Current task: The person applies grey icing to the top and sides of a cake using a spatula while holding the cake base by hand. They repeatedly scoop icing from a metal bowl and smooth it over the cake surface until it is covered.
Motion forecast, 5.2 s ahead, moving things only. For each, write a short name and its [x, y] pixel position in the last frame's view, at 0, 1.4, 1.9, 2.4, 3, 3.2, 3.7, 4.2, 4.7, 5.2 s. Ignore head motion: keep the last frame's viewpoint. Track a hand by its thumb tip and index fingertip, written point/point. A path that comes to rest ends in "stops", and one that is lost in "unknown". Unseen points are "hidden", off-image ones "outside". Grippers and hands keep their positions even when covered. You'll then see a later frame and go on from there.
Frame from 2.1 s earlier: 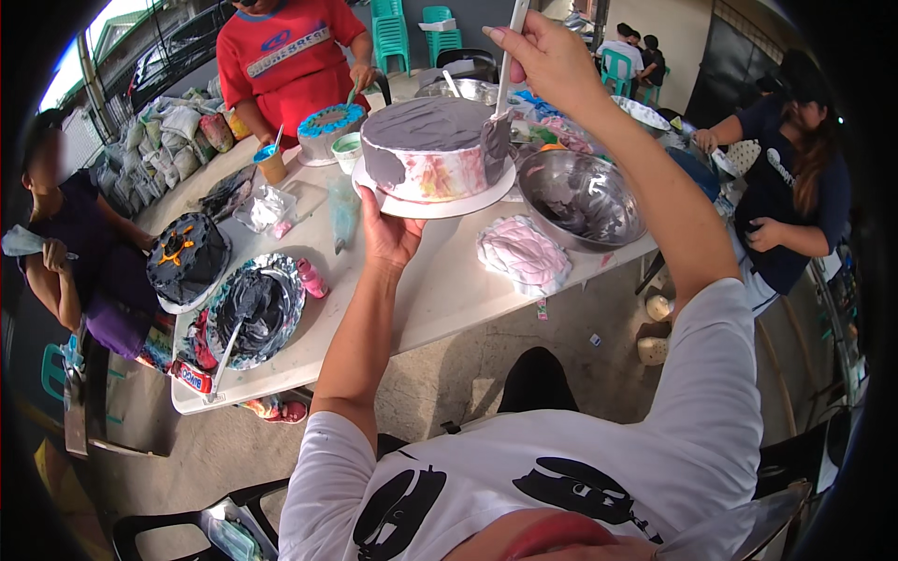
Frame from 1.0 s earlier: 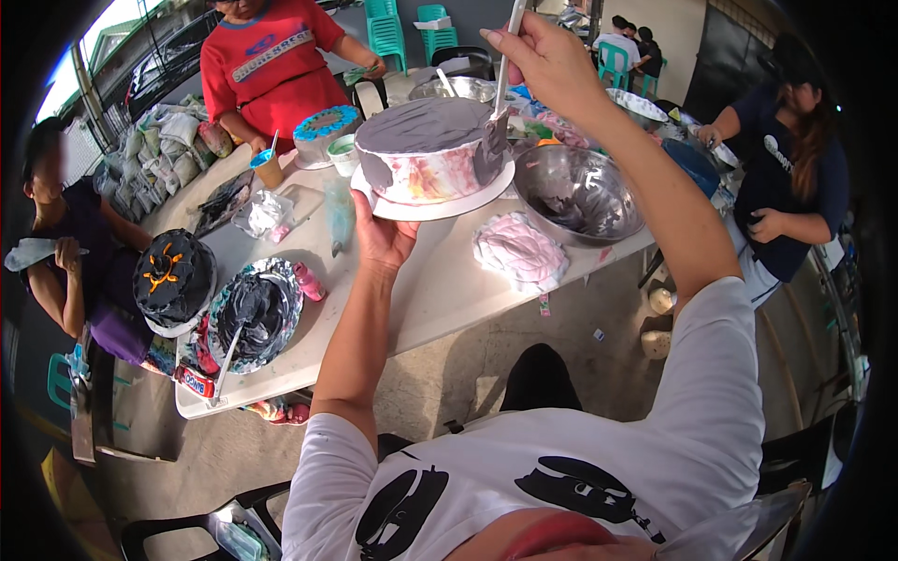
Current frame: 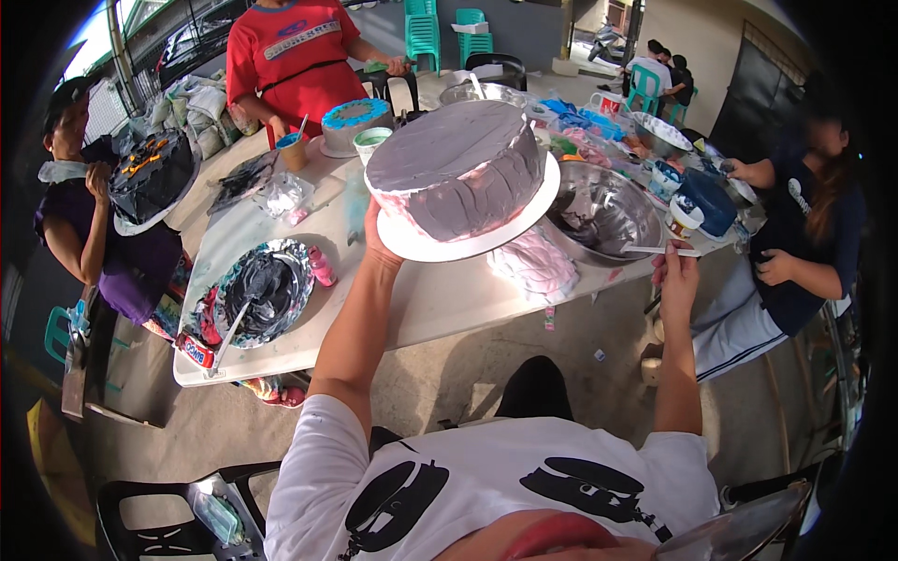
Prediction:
grey iced cake on white board: [459, 175] [445, 156] [456, 165] [459, 159] [461, 168] [466, 169] [465, 171] [464, 168] [458, 162] [455, 160]
white spatula: [643, 248] [645, 251] [645, 251] [645, 251] [650, 247] [658, 231] [670, 215] [638, 180] [573, 142] [554, 99]
left hand: [374, 189]/[399, 181] [366, 185]/[403, 169] [365, 180]/[409, 170] [371, 180]/[412, 165] [373, 183]/[411, 169] [377, 182]/[414, 169] [377, 185]/[414, 174] [377, 186]/[416, 174] [373, 183]/[414, 168] [371, 183]/[410, 167]
right hand: [670, 244]/[668, 241] [517, 245]/[511, 248] [494, 222]/[475, 222] [464, 239]/[451, 234] [664, 240]/[673, 232] [666, 223]/[664, 222] [686, 203]/[683, 203] [678, 169]/[669, 172] [574, 129]/[580, 128] [543, 85]/[554, 82]

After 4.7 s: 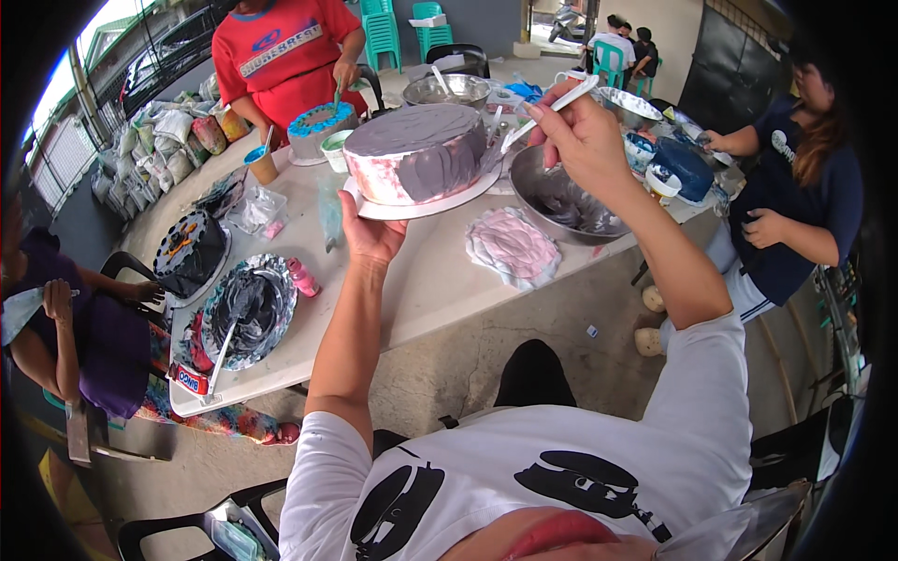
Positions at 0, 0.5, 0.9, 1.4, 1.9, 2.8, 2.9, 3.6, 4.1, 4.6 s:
white spatula: [535, 122] [509, 81] [523, 108] [487, 95] [459, 66] [547, 55] [558, 64] [505, 69] [526, 93] [548, 62]
right hand: [534, 108]/[541, 107] [497, 68]/[508, 63] [519, 87]/[528, 85] [475, 78]/[492, 73] [439, 55]/[456, 46] [556, 29]/[556, 31] [572, 34]/[573, 41] [493, 40]/[500, 45] [525, 62]/[531, 72] [563, 28]/[561, 39]

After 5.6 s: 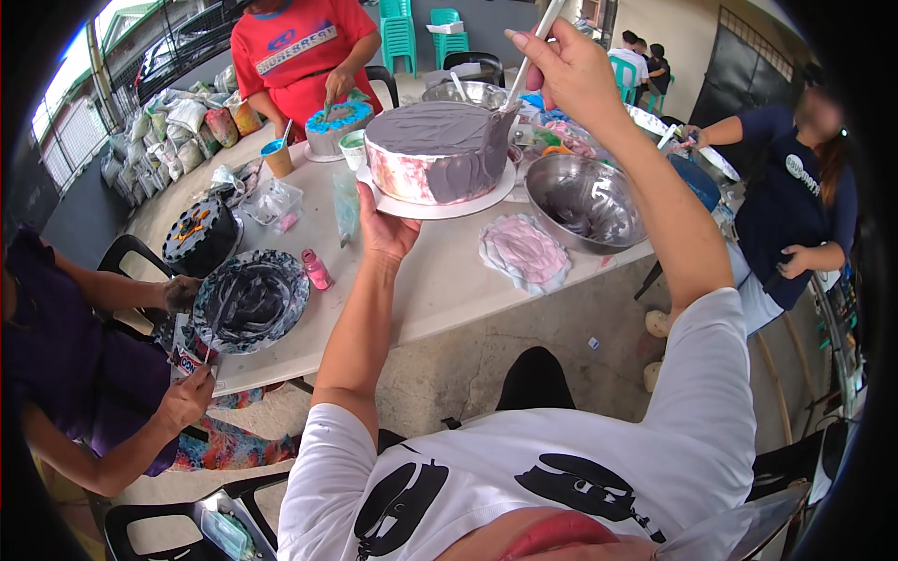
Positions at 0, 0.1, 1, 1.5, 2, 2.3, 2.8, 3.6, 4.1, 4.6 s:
grey iced cake on white board: [436, 156] [435, 156] [436, 156] [431, 156] [414, 154] [409, 151] [410, 155] [433, 149] [435, 158] [420, 155]
white spatula: [522, 76] [533, 64] [505, 87] [633, 119] [622, 244] stops
left hand: [355, 182]/[396, 164] [354, 182]/[395, 164] [361, 181]/[398, 165] [354, 184]/[393, 166] [357, 184]/[389, 164] [356, 183]/[384, 165] [377, 188]/[400, 171] [346, 197]/[410, 166] [353, 180]/[403, 164] [342, 194]/[386, 176]
right hand: [514, 38]/[520, 47] [541, 25]/[545, 37] [491, 52]/[498, 53] [660, 96]/[655, 101] [648, 249]/[655, 238] [626, 315]/[632, 285] [456, 229]/[451, 230] [500, 199]/[493, 197] [505, 199]/[494, 197] [490, 222]/[473, 216]

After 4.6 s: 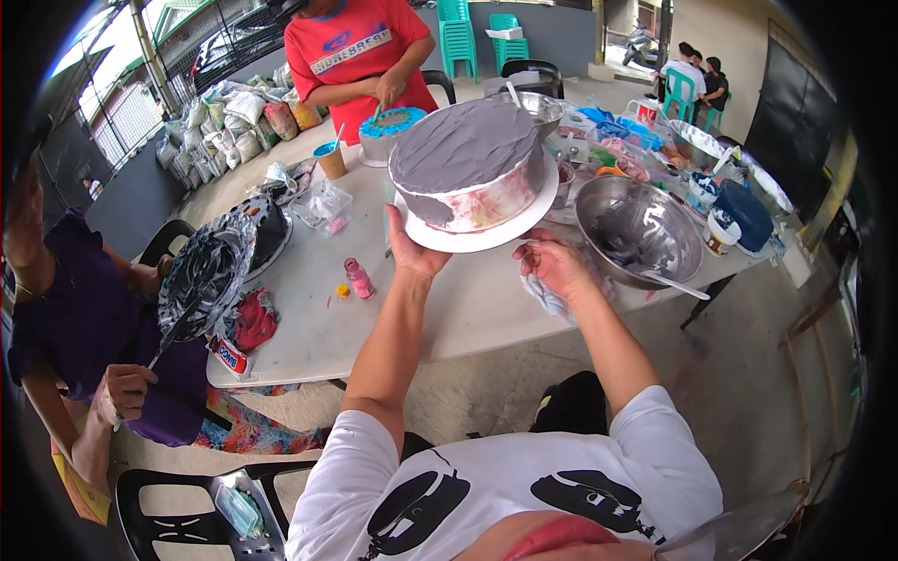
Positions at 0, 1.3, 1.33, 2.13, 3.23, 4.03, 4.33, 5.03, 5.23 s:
grey iced cake on white board: [470, 170] [477, 175] [477, 175] [481, 180] hidden [487, 176] [487, 178] [482, 174] [480, 173]
white spatula: [662, 279] [692, 250] [695, 250] [689, 229] [600, 163] [556, 128] [545, 128] [574, 106] [563, 117]
right hand: [537, 244]/[521, 236] [718, 236]/[711, 233] [722, 235]/[715, 233] [739, 236]/[729, 235] [634, 135]/[630, 135] [549, 85]/[561, 100] [534, 85]/[551, 103] [586, 42]/[598, 67] [560, 61]/[579, 84]

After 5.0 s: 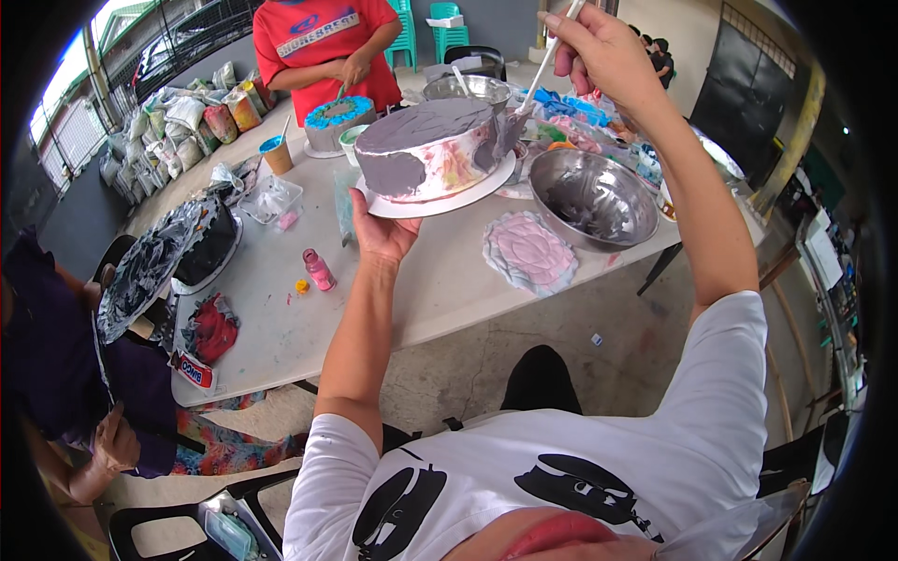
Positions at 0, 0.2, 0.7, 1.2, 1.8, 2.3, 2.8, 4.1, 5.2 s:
white spatula: [537, 77] [526, 88] [520, 81] [528, 75] [553, 84] [512, 98] [498, 85] [517, 76] [551, 64]
right hand: [549, 19]/[558, 42] [522, 36]/[539, 58] [509, 29]/[527, 48] [534, 5]/[546, 26] [569, 28]/[568, 45] [507, 52]/[521, 69] [487, 38]/[507, 56] [517, 8]/[531, 29] outside/[575, 13]

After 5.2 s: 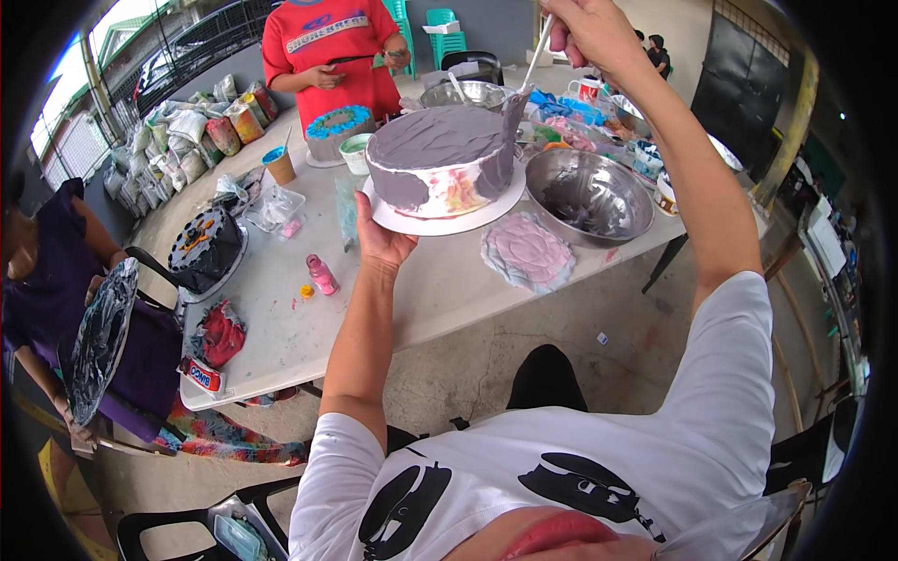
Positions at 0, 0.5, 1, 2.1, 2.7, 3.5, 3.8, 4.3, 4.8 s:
grey iced cake on white board: [442, 165] [433, 163] [421, 163] [412, 166] [425, 157] [443, 163] [467, 173] [457, 171] [454, 171]
white spatula: [532, 67] [629, 136] [625, 227] [625, 227] [625, 227] [625, 227] [625, 227] [628, 210] [634, 200]
left hand: [357, 191]/[400, 177] [352, 199]/[392, 180] [356, 194]/[397, 176] [375, 193]/[413, 172] [364, 190]/[409, 168] [358, 197]/[403, 180] [374, 192]/[429, 173] [375, 191]/[422, 173] [373, 194]/[419, 177]
right hand: outside/[555, 15] [673, 105]/[667, 110] [673, 246]/[671, 238] [492, 199]/[468, 200] [501, 194]/[487, 194] [570, 268]/[560, 281] [670, 245]/[672, 238] [670, 196]/[666, 196] [671, 187]/[665, 188]

